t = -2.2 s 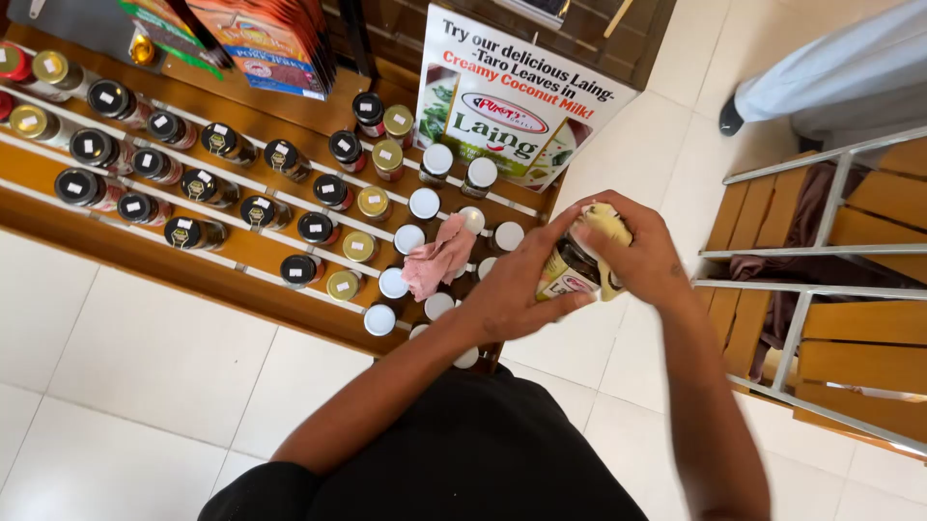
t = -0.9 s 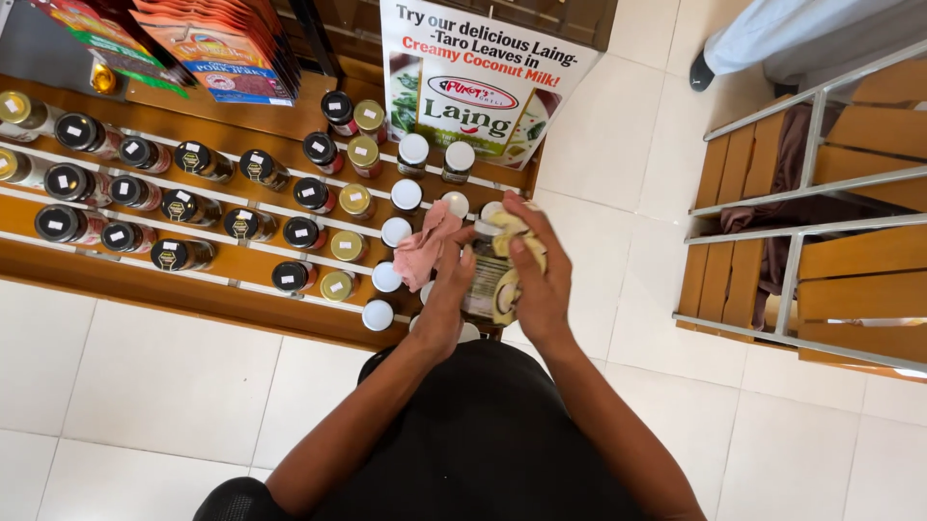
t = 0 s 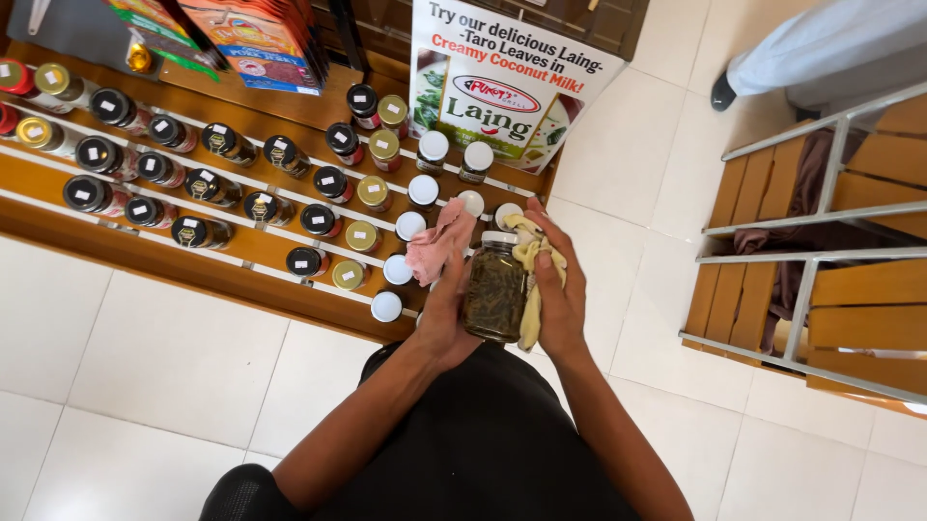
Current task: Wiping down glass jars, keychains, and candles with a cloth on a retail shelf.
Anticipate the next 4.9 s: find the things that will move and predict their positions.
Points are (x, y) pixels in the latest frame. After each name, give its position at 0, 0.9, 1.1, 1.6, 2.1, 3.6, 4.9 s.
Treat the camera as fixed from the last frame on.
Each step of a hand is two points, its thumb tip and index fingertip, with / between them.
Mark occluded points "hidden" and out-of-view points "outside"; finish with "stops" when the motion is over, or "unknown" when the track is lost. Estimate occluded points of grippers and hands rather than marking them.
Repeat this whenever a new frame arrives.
white-lidded glass jar of greens: (495, 289) (489, 306) (482, 296) (501, 267) (568, 256) (552, 177) (519, 178)
yellow patterned cloth: (537, 268) (510, 272) (502, 272) (543, 256) (591, 239) (559, 162) (524, 162)
left hand: (465, 257)/(508, 255) (477, 261)/(510, 269) (459, 258)/(499, 260) (453, 247)/(501, 243) (599, 279)/(551, 223) (568, 223)/(535, 203) (443, 245)/(425, 240)
right hand: (544, 251)/(530, 213) (509, 282)/(506, 251) (503, 287)/(497, 254) (569, 245)/(547, 234) (577, 261)/(574, 227) (570, 187)/(550, 153) (539, 180)/(513, 158)

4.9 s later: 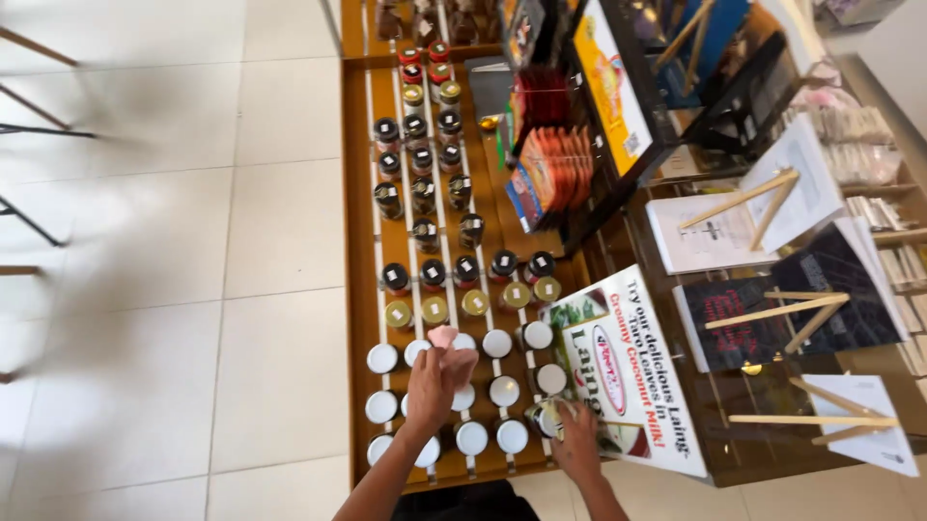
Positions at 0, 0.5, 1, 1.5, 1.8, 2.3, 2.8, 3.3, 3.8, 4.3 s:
yellow patterned cloth: (562, 414) (560, 427) (629, 465) (724, 517) (715, 500) (745, 514) outside outside (824, 500) (787, 470)
pink cloth: (446, 352) (455, 374) (570, 445) (676, 467) (683, 459) (702, 477) (766, 486) (831, 495) (895, 504) (894, 498)
left hand: (446, 369)/(444, 351) (452, 396)/(447, 377) (595, 497)/(600, 445) (702, 489)/(677, 447) (678, 463)/(674, 432) outside/(712, 473) (858, 518)/(842, 499) (817, 472)/(802, 465) (851, 439)/(834, 397) (846, 426)/(835, 410)
right hand: (555, 438)/(560, 401) (556, 436)/(562, 416) (590, 460)/(586, 424) (756, 486)/(703, 444) outside/(721, 468) outside/(731, 497) outside/(819, 463) outside/(860, 516) outside/(879, 475) (923, 518)/(879, 465)

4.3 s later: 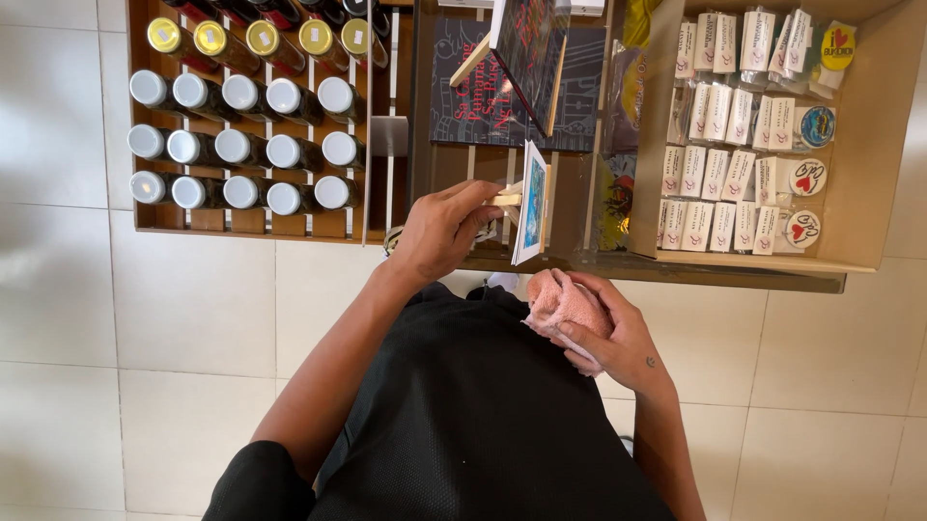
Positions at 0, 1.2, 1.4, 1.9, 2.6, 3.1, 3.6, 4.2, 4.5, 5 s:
pink cloth: (565, 308) (539, 200) (474, 202) (486, 191) (453, 203) (552, 194) (561, 295) (586, 297) stops
small wooden easel with waterfall print: (530, 203) (417, 296) (415, 300) (424, 292) (407, 322) (431, 307) (501, 260) (535, 202) stops
left hand: (497, 210)/(498, 191) (379, 301)/(371, 278) (377, 304)/(370, 278) (351, 299)/(373, 270) (372, 334)/(350, 293) (402, 321)/(383, 286) (436, 271)/(461, 247) (495, 210)/(500, 197) (500, 204)/(503, 191) (499, 209)/(502, 187)
right hand: (563, 326)/(571, 277) (508, 238)/(535, 188) (453, 268)/(461, 213) (461, 245)/(471, 198) (444, 263)/(428, 210) (530, 216)/(550, 176) (580, 319)/(575, 296) (613, 323)/(609, 301) (614, 322)/(609, 300) (609, 316)/(606, 296)

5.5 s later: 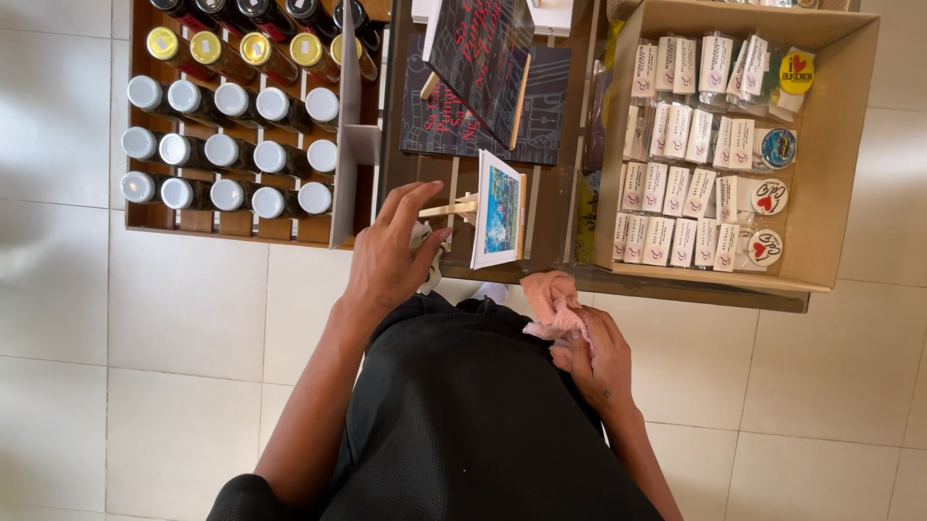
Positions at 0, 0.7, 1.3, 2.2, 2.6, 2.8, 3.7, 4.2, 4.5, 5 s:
yellow patterned cloth: (426, 252) (474, 340) (552, 334) outside outside outside outside outside outside outside
pink cloth: (553, 305) (550, 329) (520, 327) (882, 327) outside outside (900, 39) (924, 56) (882, 98) outside
left hand: (443, 232)/(433, 183) (472, 341)/(477, 320) (538, 407)/(576, 388) (755, 296)/(769, 268) outside outside (869, 211)/(860, 179) (833, 240)/(826, 216) (846, 232)/(829, 209) (903, 175)/(861, 185)
right hand: (577, 331)/(574, 307) (586, 331)/(572, 310) (533, 375)/(537, 364) outside/(855, 271) outside outside (877, 51)/(885, 30) (906, 101)/(917, 56) (864, 125)/(858, 111) outside/(888, 172)

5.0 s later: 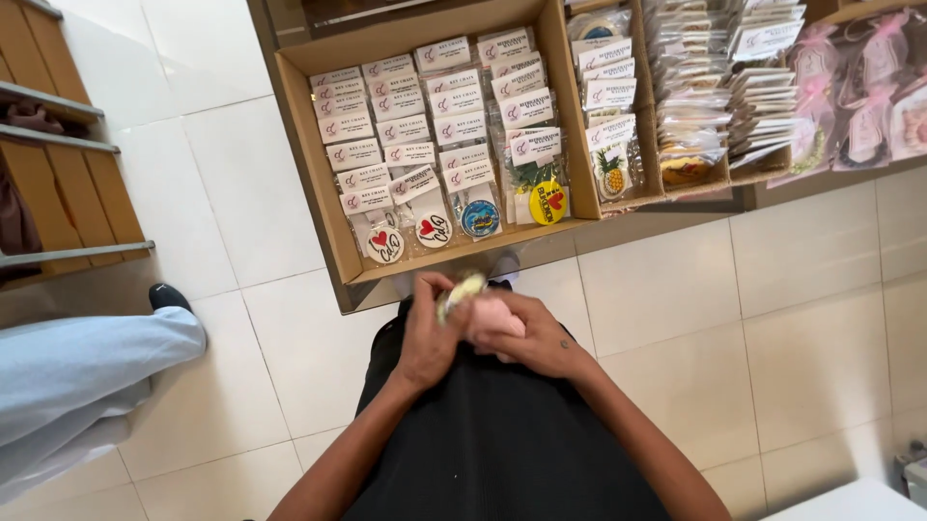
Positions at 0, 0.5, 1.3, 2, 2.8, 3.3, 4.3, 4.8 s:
yellow patterned cloth: (461, 295) (492, 296) (461, 282) (409, 357) (384, 383) (368, 405) (333, 432) (312, 472)
pink cloth: (495, 318) (573, 320) (597, 305) (556, 250) (522, 150) (487, 85) (459, 172) (381, 193)
cardboard box of keychains: (435, 142) (434, 141) (441, 139) (397, 215) (373, 249) (360, 273) (294, 289) (230, 320)
left hand: (458, 297)/(452, 290) (437, 243)/(477, 254) (433, 247)/(446, 245) (391, 320)/(402, 311) (369, 349)/(384, 340) (354, 373)/(366, 361) (309, 401)/(316, 375) (279, 449)/(293, 425)
right hand: (480, 340)/(469, 305) (567, 316)/(560, 289) (596, 294)/(589, 272) (552, 263)/(561, 220) (498, 184)/(508, 138) (498, 124)/(485, 73) (469, 204)/(452, 159) (392, 226)/(365, 181)

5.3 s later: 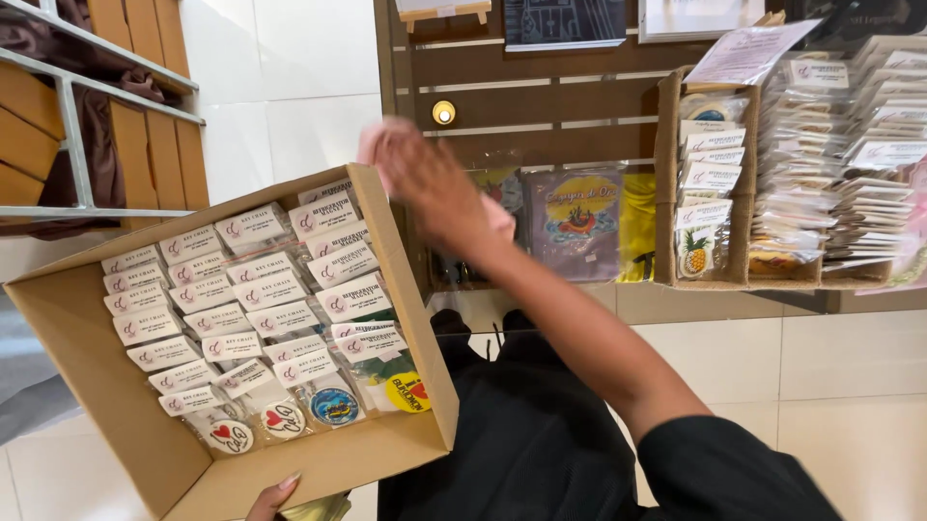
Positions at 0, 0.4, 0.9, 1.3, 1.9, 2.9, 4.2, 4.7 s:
yellow patterned cloth: (319, 509) (308, 500) (313, 493) (326, 482) (333, 474) (344, 487) (486, 343) (457, 379)
pink cloth: (406, 162) (501, 225) (513, 280) (493, 265) (513, 244) (546, 94) (635, 345) (562, 360)
cardboard box of keychains: (253, 344) (250, 315) (281, 298) (308, 284) (314, 284) (330, 306) (520, 191) (525, 206)
left hand: (291, 465)/(310, 443) (279, 463)/(300, 436) (287, 456)/(300, 419) (304, 445)/(318, 409) (312, 434)/(326, 405) (328, 447)/(344, 422) (479, 292)/(493, 306) (457, 361)/(462, 357)
right hand: (427, 192)/(382, 147) (518, 252)/(487, 217) (544, 312)/(516, 278) (523, 299)/(505, 255) (528, 280)/(511, 234) (533, 148)/(550, 83) (677, 340)/(641, 320) (601, 312)/(566, 289)

